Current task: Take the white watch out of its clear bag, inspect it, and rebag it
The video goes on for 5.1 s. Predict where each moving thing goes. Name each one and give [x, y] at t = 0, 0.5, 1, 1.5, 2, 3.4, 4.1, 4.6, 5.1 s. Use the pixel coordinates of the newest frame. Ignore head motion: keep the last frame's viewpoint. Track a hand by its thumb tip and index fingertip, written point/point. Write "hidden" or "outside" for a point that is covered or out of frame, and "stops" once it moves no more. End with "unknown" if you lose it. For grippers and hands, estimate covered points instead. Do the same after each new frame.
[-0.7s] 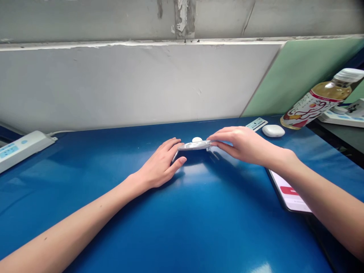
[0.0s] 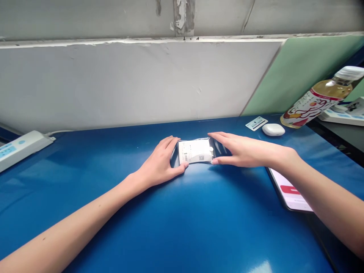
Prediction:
right hand: [214, 162]/[207, 135] [212, 165]/[208, 142] [208, 162]/[206, 144] [206, 166]/[206, 147] [207, 159]/[210, 152] [220, 150]/[207, 149] [212, 153]/[208, 146] [209, 156]/[207, 154] [209, 153]/[206, 150]

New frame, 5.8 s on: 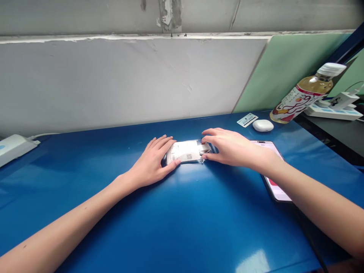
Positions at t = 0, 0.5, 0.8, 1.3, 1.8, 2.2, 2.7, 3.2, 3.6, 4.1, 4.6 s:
white wristwatch: [205, 148] [206, 147] [208, 148] [204, 148] [217, 123] [224, 94] [202, 145] [194, 130] [188, 142] [188, 144] [190, 141]
left hand: [180, 162]/[178, 143] [180, 161]/[176, 143] [180, 161]/[176, 143] [182, 165]/[177, 144] [181, 164]/[177, 143] [182, 163]/[176, 139] [142, 145]/[157, 135] [195, 164]/[204, 177] [196, 159]/[207, 176] [197, 163]/[209, 178] [194, 158]/[202, 164]
right hand: [204, 156]/[204, 146] [204, 152]/[207, 146] [206, 153]/[208, 144] [203, 151]/[202, 149] [224, 117]/[220, 121] [228, 99]/[221, 111] [191, 153]/[196, 149] [180, 131]/[182, 146] [188, 124]/[174, 132] [192, 122]/[173, 134] [190, 123]/[182, 123]

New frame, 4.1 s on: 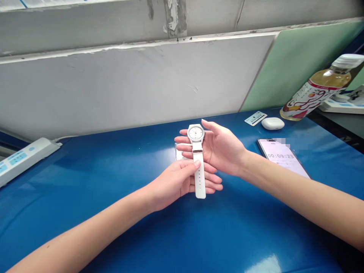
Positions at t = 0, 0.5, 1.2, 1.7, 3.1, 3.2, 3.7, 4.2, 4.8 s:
white wristwatch: [197, 143] [198, 140] [197, 143] [207, 127] [192, 140] [191, 141] [198, 151] stops
left hand: [206, 161]/[219, 176] [203, 156]/[211, 162] [206, 161]/[219, 173] [196, 152]/[207, 151] [206, 157]/[213, 161] [205, 156]/[213, 160] [212, 164]/[220, 178] [208, 161]/[217, 179] [209, 163]/[220, 179]
right hand: [200, 122]/[182, 133] [198, 122]/[191, 123] [191, 135]/[181, 129] [216, 111]/[195, 111] [190, 133]/[183, 128] [189, 134]/[182, 129] [194, 121]/[180, 136] [200, 117]/[177, 136] [190, 146]/[176, 137]

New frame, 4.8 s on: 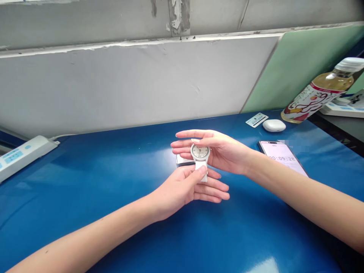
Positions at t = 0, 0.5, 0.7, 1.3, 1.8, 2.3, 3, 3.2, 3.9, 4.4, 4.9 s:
white wristwatch: [200, 154] [195, 141] [204, 156] [217, 148] [218, 153] [214, 155] hidden hidden hidden hidden hidden
clear plastic bag with white card insert: [186, 160] [186, 160] [186, 160] [198, 153] [195, 156] [197, 159] stops
left hand: [211, 164]/[222, 181] [193, 152]/[197, 146] [195, 165]/[203, 156] [193, 163]/[193, 145] [189, 164]/[192, 145] [190, 167]/[194, 148] [191, 169]/[194, 148] [191, 168]/[194, 148] [192, 169]/[199, 151] [193, 170]/[196, 151] [194, 170]/[199, 153]
right hand: [192, 147]/[178, 138] [208, 142]/[195, 133] [218, 162]/[205, 153] [227, 154]/[217, 148] [229, 157]/[222, 157] [225, 161]/[209, 157] [222, 165]/[210, 157] [226, 162]/[217, 154] [213, 189]/[208, 163] [221, 177]/[217, 150] [219, 175]/[214, 146]

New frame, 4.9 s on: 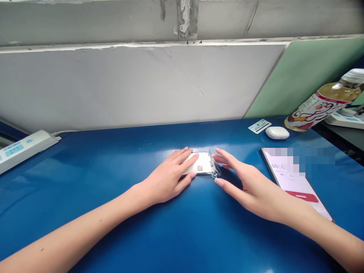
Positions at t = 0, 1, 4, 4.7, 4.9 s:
clear plastic bag with white card insert: [200, 163] [200, 163] [204, 146] [201, 169] [200, 169]
left hand: [193, 174]/[199, 156] [193, 175]/[199, 157] [186, 182]/[203, 167] [195, 189]/[194, 148] [196, 190]/[193, 150]
right hand: [219, 181]/[216, 151] [213, 184]/[206, 160] [213, 148]/[205, 150] [209, 172]/[204, 148] [208, 186]/[204, 151]

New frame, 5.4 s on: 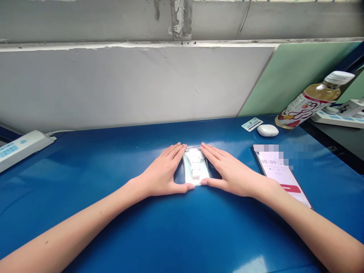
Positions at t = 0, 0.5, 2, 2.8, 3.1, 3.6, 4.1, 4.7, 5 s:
right hand: [202, 183]/[200, 149] [201, 183]/[199, 151] [208, 168]/[204, 156] [210, 174]/[205, 149] [210, 175]/[205, 149] [211, 175]/[206, 148] [215, 168]/[203, 156] [215, 158]/[208, 146] [211, 171]/[209, 146]

